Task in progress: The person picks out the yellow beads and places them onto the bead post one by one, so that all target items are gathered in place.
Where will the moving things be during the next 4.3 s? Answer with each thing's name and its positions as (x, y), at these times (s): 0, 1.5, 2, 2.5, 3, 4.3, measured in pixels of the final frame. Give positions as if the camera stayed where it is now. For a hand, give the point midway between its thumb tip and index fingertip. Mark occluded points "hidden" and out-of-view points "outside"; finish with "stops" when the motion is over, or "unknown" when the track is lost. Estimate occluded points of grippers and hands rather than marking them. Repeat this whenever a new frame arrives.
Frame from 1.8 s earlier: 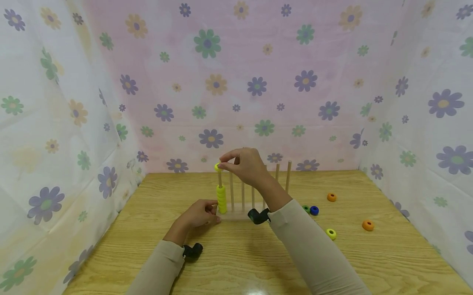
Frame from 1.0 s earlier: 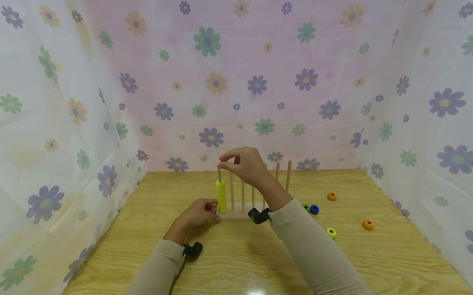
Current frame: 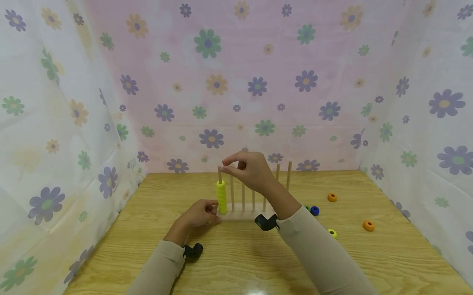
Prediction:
right hand: (225, 167) (258, 187) (268, 196) (281, 202) (295, 208) (327, 224)

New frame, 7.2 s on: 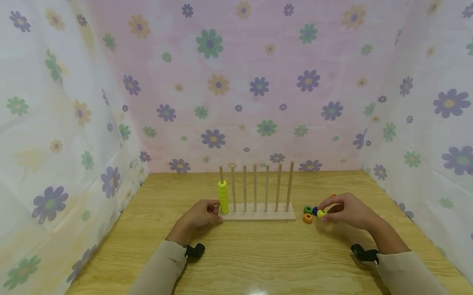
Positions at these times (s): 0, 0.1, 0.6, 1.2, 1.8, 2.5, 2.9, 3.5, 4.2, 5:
yellow bead: (321, 214) (321, 213) (316, 204) (308, 191) (295, 182) (273, 170) (263, 160) (254, 157) (236, 156) (220, 162)
right hand: (326, 214) (326, 213) (322, 206) (313, 193) (300, 184) (278, 171) (268, 161) (258, 158) (241, 158) (225, 164)

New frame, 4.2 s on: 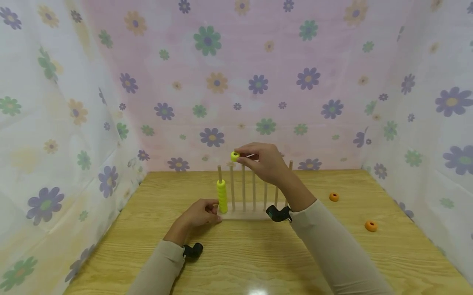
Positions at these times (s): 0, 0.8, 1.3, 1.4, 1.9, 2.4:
yellow bead: (235, 156) (218, 162) (219, 163) (218, 163) (220, 178) (220, 178)
right hand: (239, 157) (224, 163) stops

